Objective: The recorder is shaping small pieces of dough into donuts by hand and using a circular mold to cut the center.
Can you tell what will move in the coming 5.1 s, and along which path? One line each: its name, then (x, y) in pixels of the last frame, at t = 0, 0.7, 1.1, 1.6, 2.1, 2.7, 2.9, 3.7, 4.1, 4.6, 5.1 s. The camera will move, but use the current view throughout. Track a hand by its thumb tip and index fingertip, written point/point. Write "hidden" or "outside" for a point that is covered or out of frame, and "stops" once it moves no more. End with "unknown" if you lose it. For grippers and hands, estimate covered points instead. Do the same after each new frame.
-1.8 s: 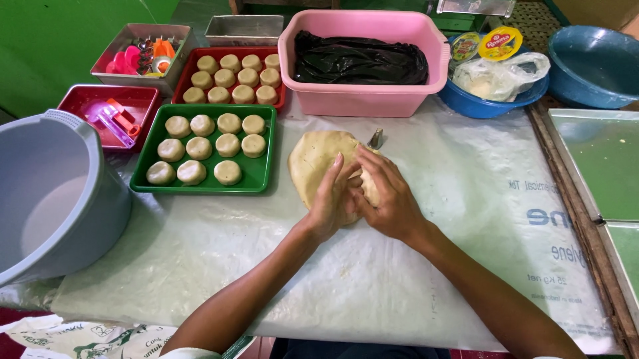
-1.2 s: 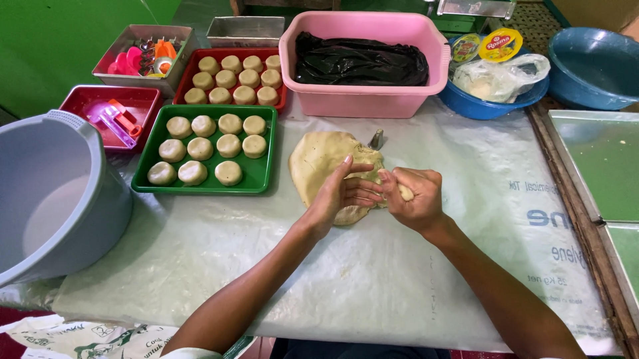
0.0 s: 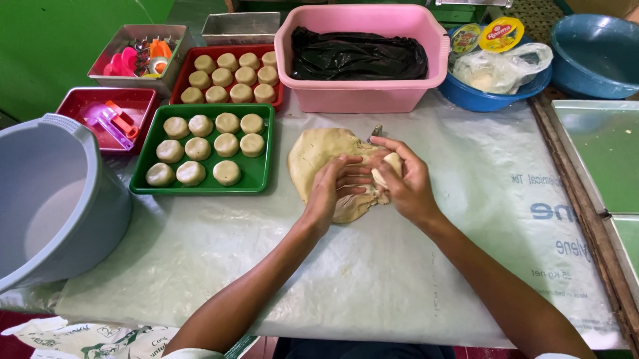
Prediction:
small round dough piece: (387, 170) (388, 184) (390, 177) (381, 175) (366, 180) (351, 186) (357, 188) (356, 189) (347, 189) (346, 185) (343, 186)
left hand: (343, 155)/(362, 158) (342, 157)/(361, 165) (340, 155)/(356, 163) (342, 156)/(365, 160) (365, 172)/(370, 193) (364, 180)/(367, 164) (359, 167)/(362, 163) (328, 150)/(377, 137) (323, 152)/(331, 108) (334, 155)/(320, 108) (336, 175)/(307, 106)
right hand: (374, 160)/(373, 140) (368, 169)/(376, 189) (366, 168)/(368, 182) (379, 169)/(369, 161) (356, 185)/(355, 153) (351, 201)/(353, 156) (346, 199)/(345, 163) (330, 203)/(330, 135) (337, 221)/(340, 127) (346, 200)/(345, 128) (361, 178)/(345, 143)

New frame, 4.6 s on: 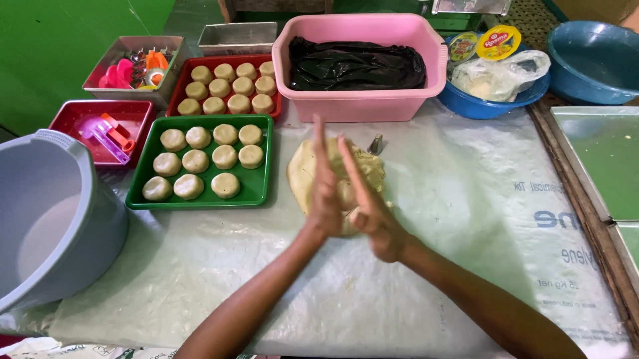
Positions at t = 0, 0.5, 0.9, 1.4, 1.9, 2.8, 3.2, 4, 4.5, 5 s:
small round dough piece: (346, 194) (343, 195) hidden hidden hidden (352, 195) (353, 204) (374, 199) (349, 200) (359, 169)
left hand: (335, 165)/(319, 117) (336, 185)/(307, 116) (352, 209)/(336, 122) (398, 226)/(361, 136) (428, 252)/(413, 159) (346, 182)/(321, 116) (359, 174)/(335, 117) (391, 202)/(355, 133) (330, 157)/(320, 119) (342, 151)/(346, 163)
right hand: (347, 210)/(345, 137) (361, 187)/(345, 152) (366, 195)/(354, 171) (379, 171)/(354, 151) (410, 157)/(380, 137) (380, 181)/(348, 137) (375, 187)/(357, 144) (415, 168)/(375, 128) (357, 208)/(341, 162) (348, 190)/(357, 153)

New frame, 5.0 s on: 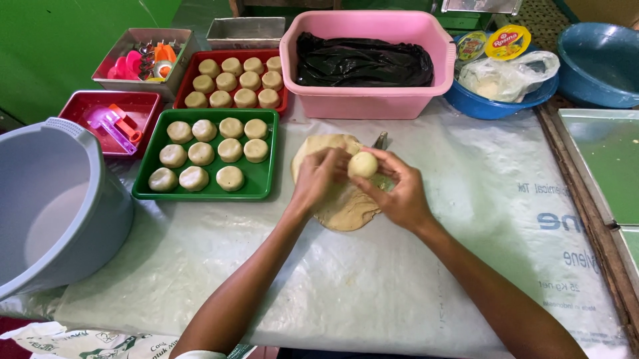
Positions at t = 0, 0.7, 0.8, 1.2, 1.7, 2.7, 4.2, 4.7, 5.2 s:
small round dough piece: (362, 166) (364, 176) (361, 180) (358, 180) (361, 186) (366, 183) (368, 190) stops
left hand: (346, 147)/(350, 160) (372, 177)/(371, 183) (370, 174)/(370, 175) (374, 173)/(361, 160) (377, 184)/(358, 147) (370, 169)/(354, 149) (382, 190)/(364, 156) (380, 190)/(363, 152) (376, 181)/(361, 154)
right hand: (351, 186)/(361, 150) (352, 191)/(354, 159) (348, 192)/(352, 161) (345, 195)/(349, 161) (348, 203)/(346, 168) (346, 195)/(361, 171) (352, 201)/(352, 177) (357, 201)/(351, 171) (347, 207)/(347, 173)

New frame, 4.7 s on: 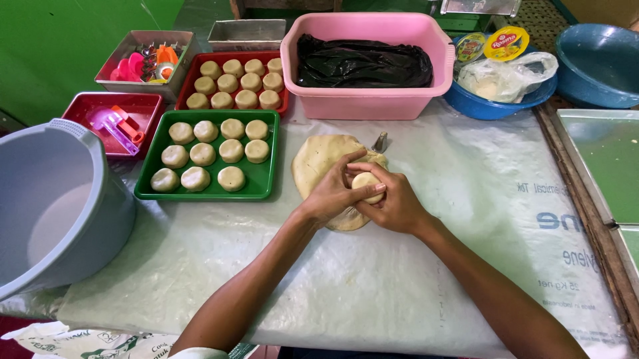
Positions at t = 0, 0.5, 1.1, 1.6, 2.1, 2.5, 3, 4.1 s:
small round dough piece: (367, 186) (366, 190) (370, 183) (365, 186) (365, 178) (355, 180) stops
left hand: (379, 190)/(362, 152) (375, 181)/(360, 155) (378, 189)/(362, 150) (373, 176)/(363, 151) (390, 195)/(380, 157) (383, 196)/(367, 161) (383, 203)/(370, 166) (378, 195)/(365, 163)
right hand: (355, 201)/(349, 170) (345, 206)/(345, 173) (353, 198)/(354, 169) (347, 204)/(347, 174) (357, 192)/(360, 165) (362, 187)/(353, 171) (354, 195)/(346, 177) (358, 194)/(349, 175)

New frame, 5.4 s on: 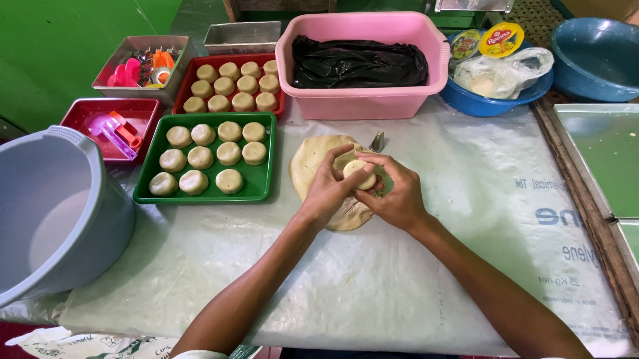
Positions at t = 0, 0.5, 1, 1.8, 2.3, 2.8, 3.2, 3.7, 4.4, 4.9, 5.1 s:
small round dough piece: (359, 174) (371, 180) (371, 189) (369, 184) (373, 180) (372, 185) (370, 187) (362, 177) (366, 134) (251, 170) (248, 178)
left hand: (368, 169)/(350, 145) (379, 187)/(362, 149) (376, 191)/(363, 155) (372, 178)/(359, 151) (378, 188)/(361, 148) (371, 173)/(359, 149) (376, 180)/(361, 153) (373, 182)/(347, 147) (364, 178)/(359, 166) (358, 193)/(354, 182) (357, 194)/(353, 185)
right hand: (346, 187)/(359, 159) (352, 189)/(355, 167) (348, 197)/(352, 180) (346, 193)/(356, 175) (352, 185)/(357, 167) (348, 188)/(355, 174) (347, 192)/(352, 175) (351, 190)/(355, 160) (361, 140)/(364, 111) (251, 187)/(243, 161) (247, 189)/(246, 170)

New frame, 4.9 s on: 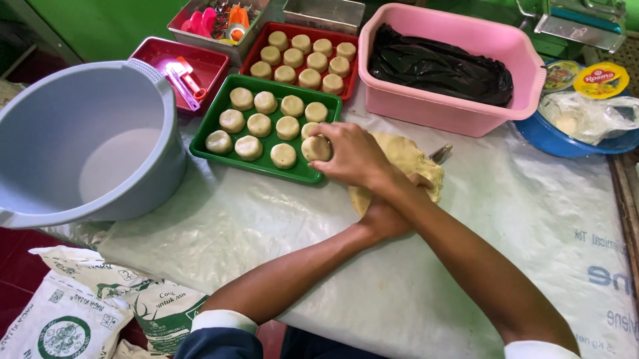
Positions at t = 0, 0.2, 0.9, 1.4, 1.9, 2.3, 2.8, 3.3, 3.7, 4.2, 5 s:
small round dough piece: (316, 149) (308, 156) stops
large flattened dough lump: (399, 163) (399, 163) (399, 163) (399, 163) (402, 186) (405, 184) (428, 186) (417, 200) (412, 213) (416, 220) (413, 213)
left hand: (417, 198)/(414, 186) (415, 199)/(412, 189) (420, 206)/(412, 198) (386, 165)/(383, 146) (389, 162)/(368, 126) (386, 143)/(362, 113) (405, 149)/(405, 126) (397, 168)/(398, 138) (399, 181)/(388, 170) (400, 191)/(384, 188) (398, 195)/(377, 180)
right hand: (315, 166)/(313, 138) (306, 166)/(309, 148) (309, 169)/(312, 150) (409, 155)/(411, 145) (400, 159)/(411, 140) (406, 144)/(416, 133) (419, 131)/(424, 160) (405, 143)/(410, 157) (400, 165)/(401, 175) (394, 176)/(399, 183) (403, 180)/(404, 181)

